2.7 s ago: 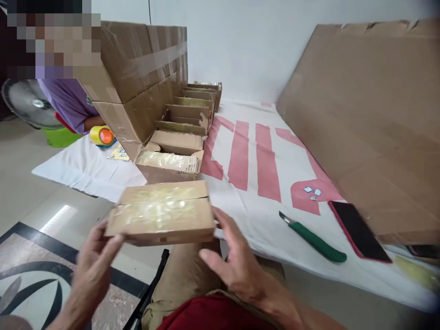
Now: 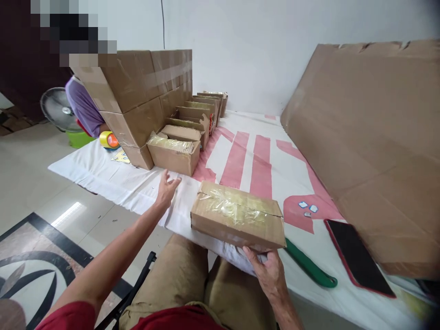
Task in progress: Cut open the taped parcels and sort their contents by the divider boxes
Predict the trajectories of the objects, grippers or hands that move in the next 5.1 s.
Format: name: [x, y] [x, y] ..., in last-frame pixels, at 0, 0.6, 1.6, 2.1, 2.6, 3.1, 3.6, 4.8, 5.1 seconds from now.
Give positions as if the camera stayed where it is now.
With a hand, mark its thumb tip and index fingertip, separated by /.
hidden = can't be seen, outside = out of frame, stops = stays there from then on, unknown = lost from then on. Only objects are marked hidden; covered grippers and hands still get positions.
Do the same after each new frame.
taped cardboard parcel: [237, 216] [220, 208] [221, 207] [217, 209] stops
green utility knife: [307, 264] [297, 254] [297, 236] [299, 229] [282, 238] [279, 240] [286, 246] [295, 255] [270, 224]
right hand: [245, 243]/[250, 237] [272, 249]/[271, 235] [290, 228]/[283, 224] [302, 233]/[290, 218] [282, 247]/[274, 231] [276, 246]/[271, 234] [284, 252]/[277, 242] [296, 261]/[289, 251] [268, 229]/[262, 218]

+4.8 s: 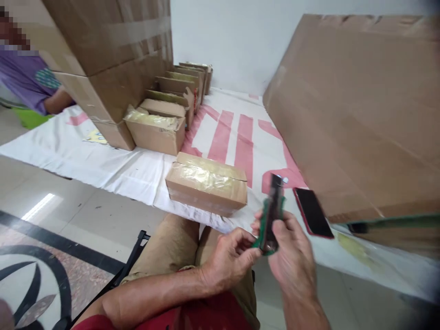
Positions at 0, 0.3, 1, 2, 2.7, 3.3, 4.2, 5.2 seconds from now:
green utility knife: [272, 215] [250, 189] [198, 161] [219, 172] [306, 184] [267, 210] stops
red snack packet: hidden hidden hidden hidden hidden [211, 181] [211, 181] [224, 178]
left hand: [260, 250]/[254, 247] [171, 179]/[173, 167] [170, 163]/[176, 157] [174, 166]/[181, 163] [177, 165]/[180, 160] [166, 183]/[169, 185] [184, 187]/[197, 173] [196, 163]/[191, 147]
right hand: [273, 218]/[267, 212] [251, 194]/[246, 186] [208, 162]/[208, 165] [240, 174]/[231, 177] [303, 188]/[292, 182] [274, 194]/[263, 193] [217, 182]/[220, 181] [260, 150]/[249, 145]

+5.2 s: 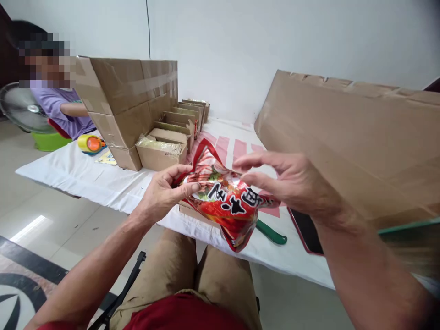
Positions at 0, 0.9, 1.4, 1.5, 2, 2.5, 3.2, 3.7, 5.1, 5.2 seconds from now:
taped cardboard parcel: [199, 214] [199, 214] [199, 214] [199, 214] [199, 214] [214, 193] [160, 179] [140, 168] [155, 159] [156, 158]
red snack packet: [221, 195] [135, 152] [157, 167] stops
left hand: [201, 182]/[195, 170] [112, 162]/[111, 154] [144, 167]/[144, 164] [146, 168]/[146, 164] [153, 181]/[156, 173] [184, 205]/[179, 184] [131, 185]/[127, 179] [124, 177]/[113, 169] [162, 184]/[143, 170] [162, 183]/[143, 170]
right hand: [244, 174]/[238, 170] [149, 153]/[151, 142] [171, 162]/[172, 160] [168, 164]/[171, 159] [189, 148]/[190, 151] [244, 235]/[246, 203] [183, 206]/[190, 185] [164, 196]/[174, 177] [172, 187]/[181, 165] [172, 185]/[181, 164]

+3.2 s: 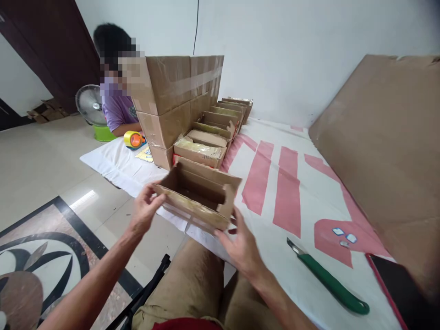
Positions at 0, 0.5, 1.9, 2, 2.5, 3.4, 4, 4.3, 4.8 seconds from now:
taped cardboard parcel: [198, 194] [178, 177] [190, 168] [191, 167] [188, 170] [184, 172] [175, 169] stops
green utility knife: [329, 278] [329, 278] [329, 278] [329, 278] [329, 278] [329, 278] [329, 278] [316, 274] [292, 269]
left hand: [167, 194]/[162, 184] [159, 181]/[150, 171] [194, 191]/[176, 174] [194, 190]/[176, 174] [189, 192]/[173, 177] [187, 201]/[176, 183] [187, 204]/[174, 186] [181, 205]/[174, 193] [249, 239]/[243, 234]
right hand: [218, 227]/[228, 201] [195, 206]/[209, 188] [204, 196]/[216, 174] [204, 195]/[217, 173] [201, 197]/[215, 174] [210, 224]/[208, 208] [228, 247]/[224, 235] [324, 285]/[319, 268] [294, 277]/[293, 263]

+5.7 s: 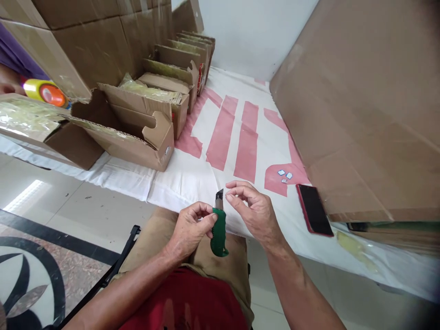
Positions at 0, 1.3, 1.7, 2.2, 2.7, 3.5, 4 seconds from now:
green utility knife: [219, 225] [216, 215] [229, 202] [243, 195] [249, 187] stops
taped cardboard parcel: [45, 131] [45, 131] [45, 131] [45, 131] [45, 131] outside [190, 194]
left hand: [221, 216]/[214, 215] [226, 207]/[211, 204] [243, 191]/[230, 191] [260, 183]/[255, 185] [36, 153]/[36, 148] outside [138, 223]/[131, 194]
right hand: [226, 194]/[224, 197] [362, 246]/[355, 249] [375, 246]/[363, 250] [374, 246]/[367, 252] [188, 211]/[186, 208] [40, 209]/[52, 165] [219, 225]/[223, 203]

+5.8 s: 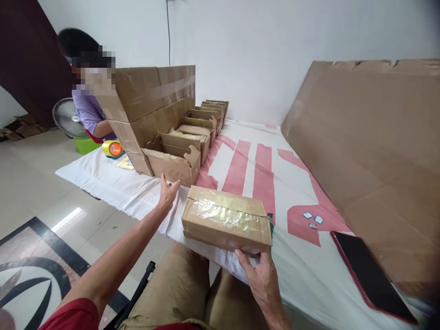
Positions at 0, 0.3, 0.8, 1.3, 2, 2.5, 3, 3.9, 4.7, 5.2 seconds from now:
green utility knife: [271, 225] [271, 225] [271, 225] [267, 234] [235, 210] [231, 207] [295, 230] [300, 260] hidden hidden
taped cardboard parcel: [227, 221] [231, 220] [220, 216] [215, 214] [232, 222] [234, 221] [228, 222] [224, 229] [232, 226] [224, 226]
left hand: [182, 183]/[168, 175] [180, 223]/[184, 207] [182, 217]/[181, 201] [190, 197]/[187, 184] [191, 196]/[196, 186] [191, 198]/[197, 187] [192, 198]/[197, 190] [187, 220]/[189, 219] [203, 217]/[208, 216] [190, 212]/[187, 203]
right hand: [240, 247]/[247, 241] [239, 247]/[249, 239] [243, 250]/[248, 238] [269, 244]/[270, 237] [237, 212]/[226, 203] [234, 211]/[224, 203] [296, 230]/[285, 225] [279, 243]/[263, 236] [272, 234]/[268, 229] [257, 233]/[255, 224]

